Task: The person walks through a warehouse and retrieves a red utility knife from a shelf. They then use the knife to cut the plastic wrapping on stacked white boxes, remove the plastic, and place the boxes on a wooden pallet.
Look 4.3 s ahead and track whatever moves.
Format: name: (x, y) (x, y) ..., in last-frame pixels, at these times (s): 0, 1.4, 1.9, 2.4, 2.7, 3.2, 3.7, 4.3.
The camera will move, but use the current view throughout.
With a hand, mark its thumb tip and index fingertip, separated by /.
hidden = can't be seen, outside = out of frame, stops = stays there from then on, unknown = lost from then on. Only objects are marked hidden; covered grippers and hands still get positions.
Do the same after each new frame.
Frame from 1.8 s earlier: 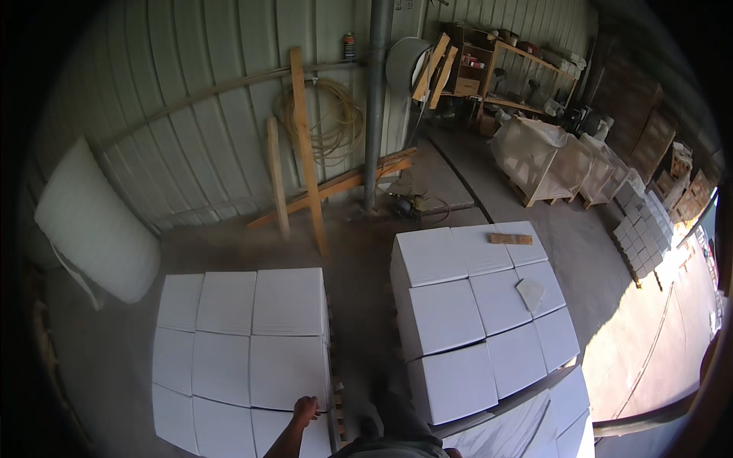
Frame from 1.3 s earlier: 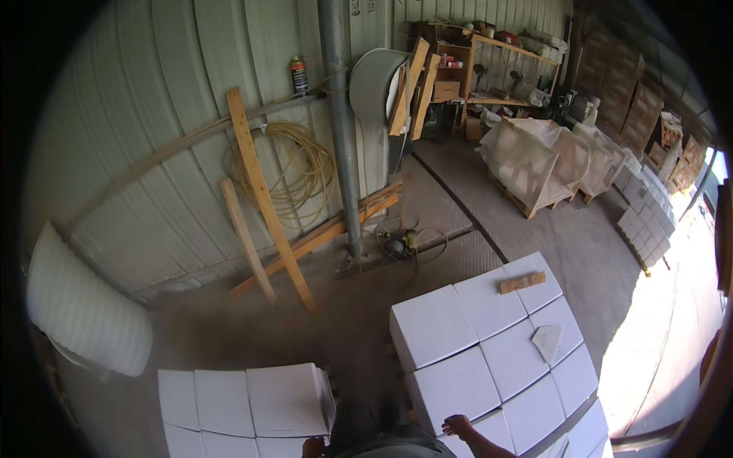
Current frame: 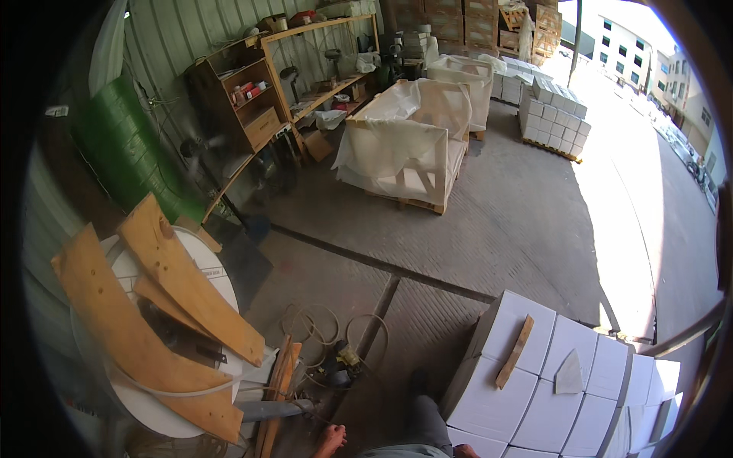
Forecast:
left hand: (343, 425)/(345, 430) (326, 223)/(327, 229) (313, 201)/(312, 209) (285, 179)/(286, 183) (289, 156)/(292, 159) (289, 170)/(292, 173) (292, 182)/(293, 182) (303, 163)/(308, 164)
right hand: (449, 449)/(447, 452) (413, 213)/(415, 218) (347, 150)/(349, 152) (344, 144)/(346, 149) (343, 139)/(344, 142) (274, 93)/(273, 91) (256, 93)/(256, 91) (253, 104)/(259, 102)

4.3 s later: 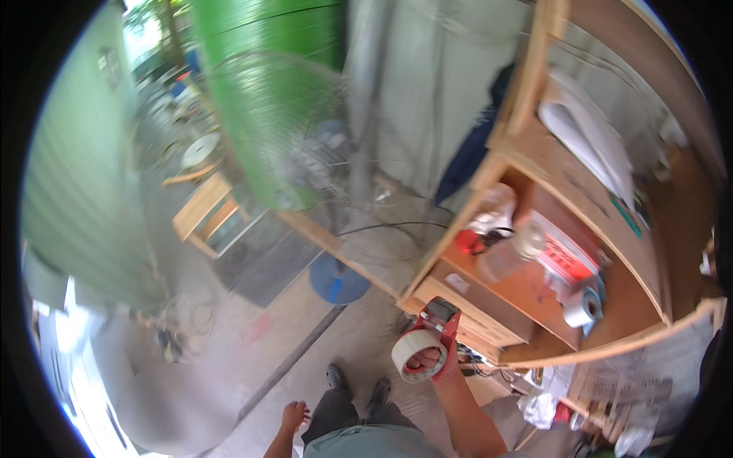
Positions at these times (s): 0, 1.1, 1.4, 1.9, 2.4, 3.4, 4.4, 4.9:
red packing tape dispenser: (429, 339) (173, 397) (136, 369) (102, 379) (94, 411) (58, 316) hidden hidden
left hand: (303, 403)/(307, 408) (184, 409)/(190, 402) (153, 388)/(159, 383) (124, 393)/(125, 388) (107, 414)/(107, 413) (62, 329)/(63, 325) unknown
right hand: (449, 317)/(438, 345) (161, 386)/(168, 399) (122, 357)/(127, 369) (82, 369)/(88, 378) (82, 405)/(89, 409) (53, 312)/(58, 315) (42, 321)/(43, 322) unknown

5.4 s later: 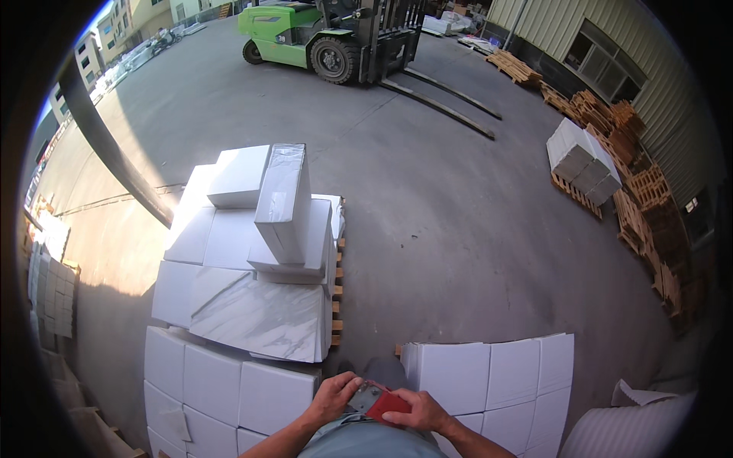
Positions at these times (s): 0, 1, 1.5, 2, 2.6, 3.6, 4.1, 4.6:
red packing tape dispenser: (380, 403) (394, 177) (348, 122) (316, 125) (314, 130) (316, 137) (314, 140) (314, 148)
left hand: (360, 379)/(360, 387) (281, 204)/(293, 210) (297, 189)/(302, 195) (300, 183)/(300, 187) (301, 187)/(302, 186) (300, 193)/(290, 207) (306, 154)/(287, 152) (306, 160)/(284, 157)
right hand: (385, 416)/(386, 401) (400, 170)/(401, 177) (351, 116)/(353, 118) (318, 119)/(316, 122) (316, 124)/(314, 128) (318, 132)/(316, 134) (316, 134)/(315, 139) (318, 142)/(319, 144)

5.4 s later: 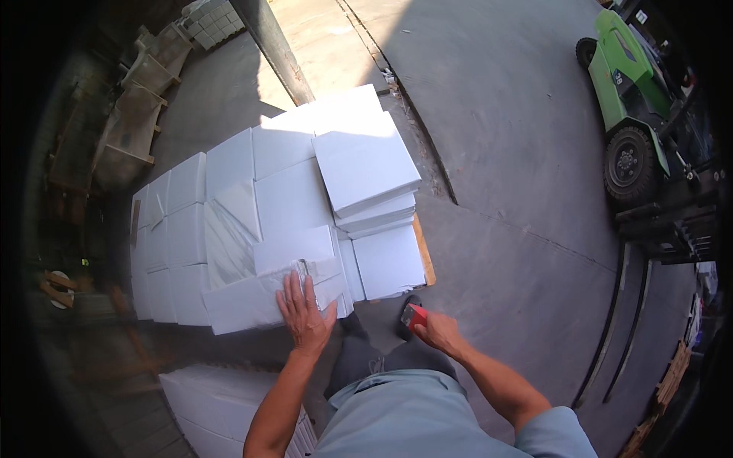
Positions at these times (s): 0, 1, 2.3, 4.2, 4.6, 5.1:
red packing tape dispenser: (416, 318) (383, 389) (385, 377) (320, 337) (290, 318) (301, 333)
white box with taped end: (263, 300) (282, 303) (286, 296) (279, 304) stops
left hand: (331, 304)/(311, 279) (296, 306)/(311, 286) (320, 303)/(324, 296) (269, 243)/(276, 260) (264, 282)/(281, 303) (286, 305)/(292, 326)
right hand: (417, 327)/(429, 326) (384, 390)/(389, 394) (387, 378)/(389, 384) (323, 340)/(326, 339) (295, 330)/(307, 330) (301, 342)/(312, 341)

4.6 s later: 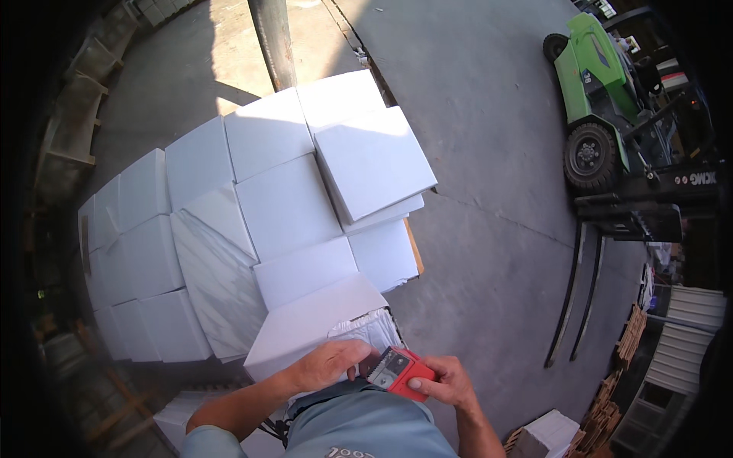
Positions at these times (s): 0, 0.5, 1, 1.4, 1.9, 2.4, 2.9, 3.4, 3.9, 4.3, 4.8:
red packing tape dispenser: (401, 373) (406, 380) (426, 375) (416, 383) (406, 380) (395, 371) (392, 370) (391, 371) (391, 379) (386, 362) (424, 366)
white box with taped end: (318, 332) (318, 332) (318, 332) (318, 332) (326, 342) (321, 340) (332, 344) (336, 343) (341, 346) (344, 345) (329, 342)
left hand: (364, 347)/(378, 359) (378, 357)/(387, 374) (368, 296)/(359, 313) (371, 274)/(357, 289) (365, 291)/(351, 302) (363, 293)/(348, 288) (384, 312)/(382, 313) (386, 334)/(393, 329) (398, 343)/(397, 340) (395, 343)/(395, 341) (389, 342)/(385, 336)
right hand: (411, 382)/(412, 375) (415, 390)/(416, 383) (431, 384)/(429, 381) (424, 390)/(421, 392) (413, 384)/(410, 389) (400, 377)/(394, 377) (398, 377)/(392, 375) (396, 375)/(388, 376) (397, 382)/(387, 382) (391, 375)/(392, 377) (427, 366)/(426, 372)

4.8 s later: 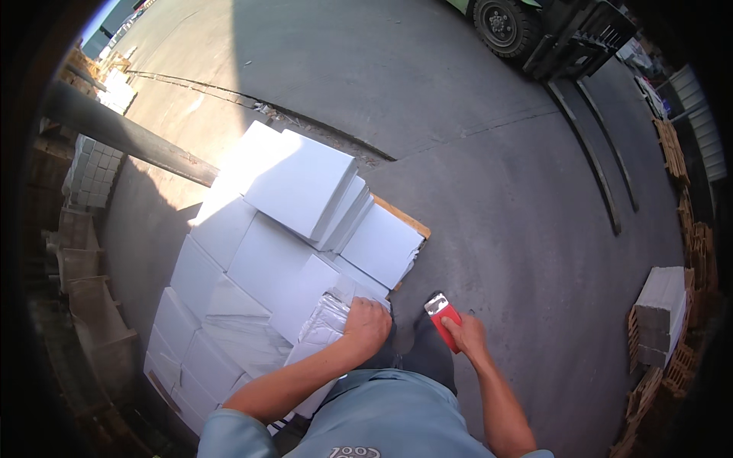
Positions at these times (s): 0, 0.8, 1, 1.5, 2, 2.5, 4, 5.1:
red packing tape dispenser: (444, 321) (413, 290) (388, 296) (368, 310) (345, 327) (338, 341) (358, 267) (351, 273)
white box with taped end: (330, 347) (305, 346) (304, 345) (300, 349) (285, 349) (285, 349) (298, 347) (304, 351)
left hand: (379, 319)/(374, 315) (339, 318)/(326, 327) (336, 318)/(326, 326) (310, 316)/(316, 317) (296, 325)/(329, 340) (307, 345)/(319, 351) (306, 359)/(295, 364) (318, 324)/(315, 322)
right hand: (445, 320)/(454, 325) (412, 287)/(423, 290) (381, 291)/(401, 293) (358, 307)/(386, 305) (341, 325)/(360, 321) (341, 342)/(359, 332) (347, 271)/(370, 253) (341, 273)/(363, 266)

